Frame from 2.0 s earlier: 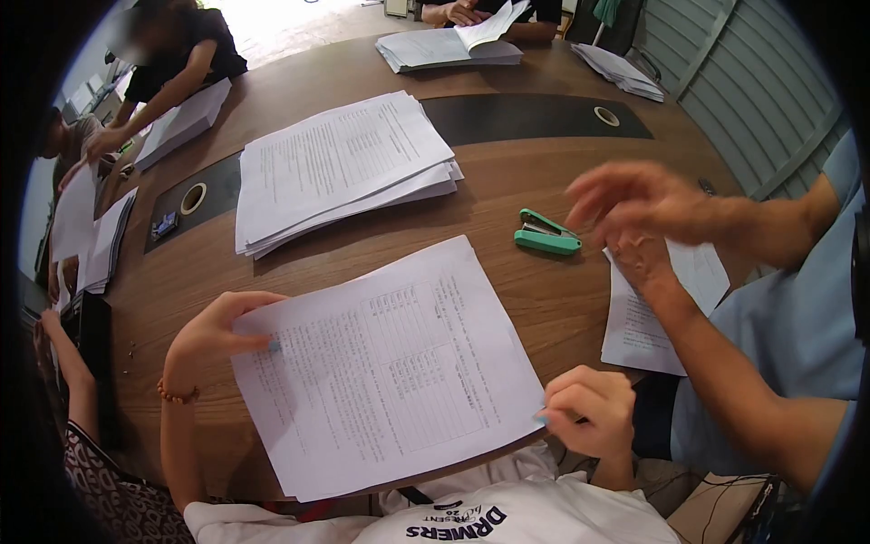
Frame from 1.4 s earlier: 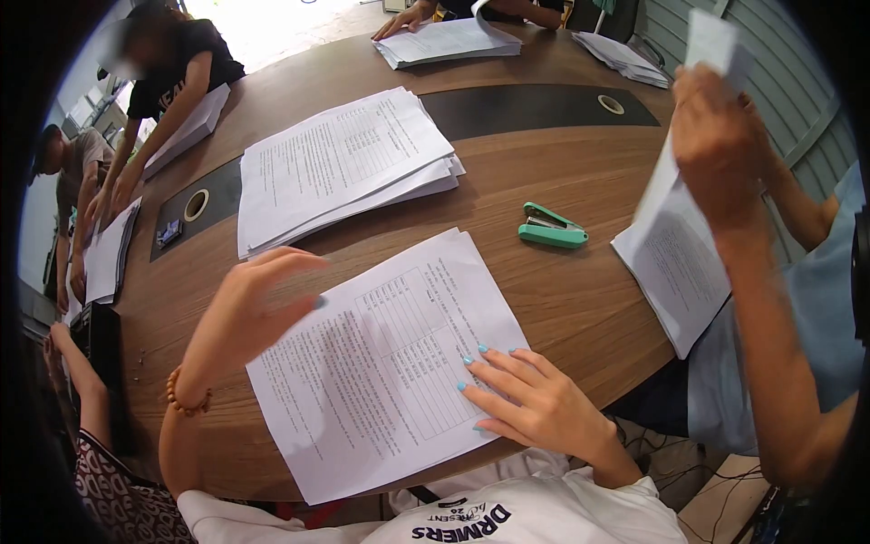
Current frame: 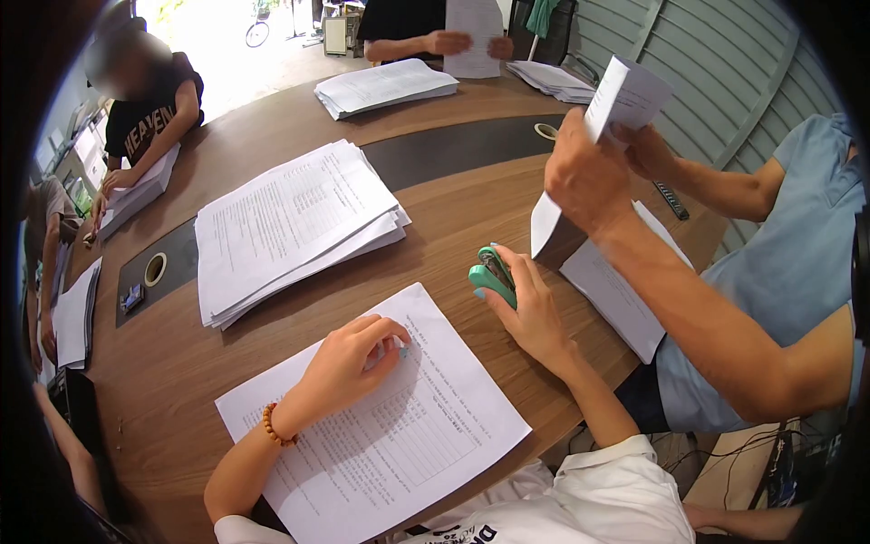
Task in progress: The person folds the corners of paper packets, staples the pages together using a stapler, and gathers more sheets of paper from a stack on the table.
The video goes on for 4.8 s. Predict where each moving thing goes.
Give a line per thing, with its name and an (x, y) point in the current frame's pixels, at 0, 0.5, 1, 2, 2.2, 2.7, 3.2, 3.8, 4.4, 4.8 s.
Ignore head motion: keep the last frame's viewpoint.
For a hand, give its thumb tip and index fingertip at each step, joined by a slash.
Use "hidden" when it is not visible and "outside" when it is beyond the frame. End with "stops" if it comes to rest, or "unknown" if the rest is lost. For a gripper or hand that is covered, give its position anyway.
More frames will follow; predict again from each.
green stapler: (493, 277) (476, 302) (471, 324) (548, 182) stops
left hand: (394, 356)/(403, 343) (390, 356)/(402, 341) (413, 285)/(439, 292) (222, 293)/(250, 285) (331, 331)/(334, 310) (372, 347)/(376, 306) (384, 340)/(383, 299) stops
right hand: (479, 293)/(497, 247) (467, 310)/(481, 276) (463, 328)/(469, 287) (521, 356)/(541, 343) (512, 370)/(525, 377) (477, 343)/(474, 321) (446, 308)/(438, 280) (443, 307)/(424, 288) stops

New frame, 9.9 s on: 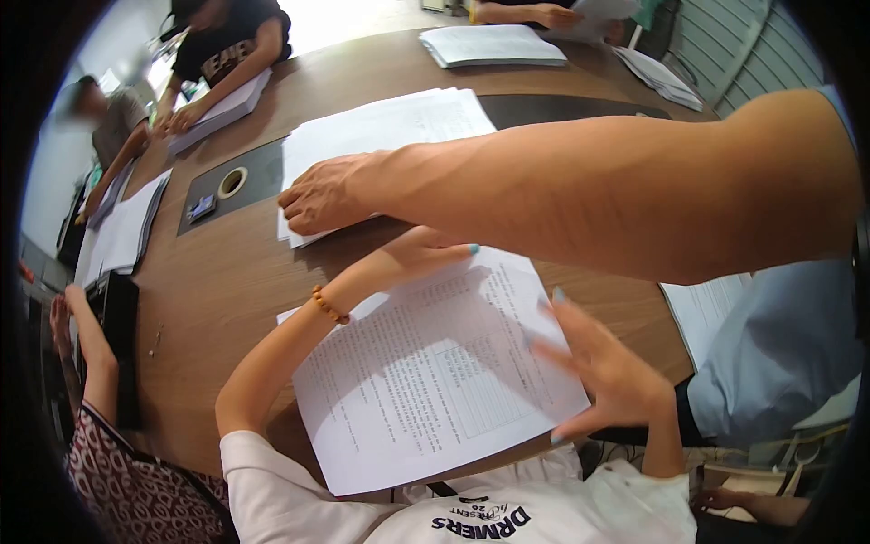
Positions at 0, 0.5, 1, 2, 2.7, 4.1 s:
left hand: (471, 249)/(474, 239) (458, 264)/(458, 253) (460, 266)/(460, 255) (463, 276)/(472, 246) (459, 283)/(463, 247) (447, 294)/(466, 254)
right hand: (545, 402)/(530, 340) (504, 436)/(481, 424) (503, 439)/(489, 431) (540, 431)/(531, 400) (616, 307)/(602, 289) (543, 288)/(528, 264)

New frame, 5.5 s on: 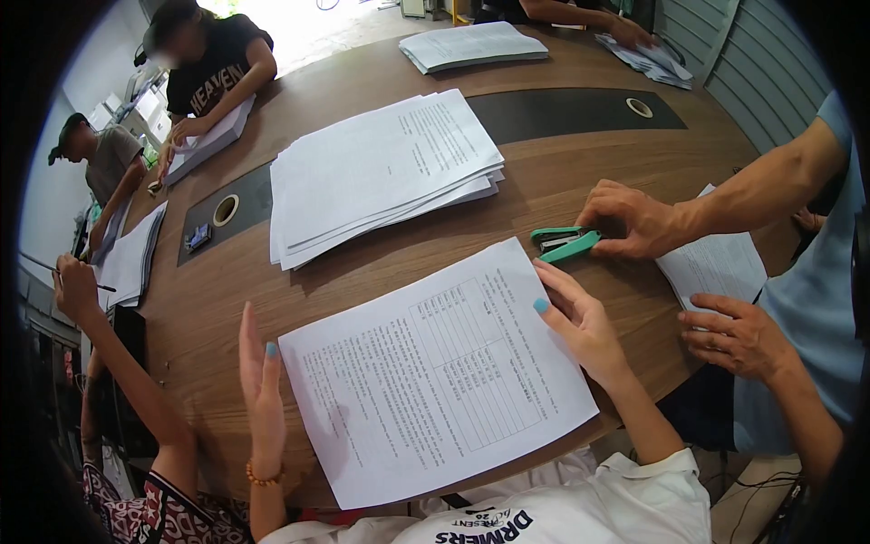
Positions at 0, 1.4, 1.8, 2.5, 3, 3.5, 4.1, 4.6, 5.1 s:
left hand: (275, 345)/(256, 304) (479, 304)/(480, 251) (471, 310)/(476, 286) (476, 313)/(468, 300) (479, 288)/(481, 258) (478, 272)/(487, 252) (463, 275)/(476, 258) stops
right hand: (539, 305)/(535, 267) (512, 333)/(529, 263) (531, 299)/(520, 241) (519, 317)/(523, 266) (534, 261)/(525, 236) (526, 264)/(521, 254) (532, 269)/(524, 246) (537, 256)/(527, 250) (534, 267)/(524, 244)

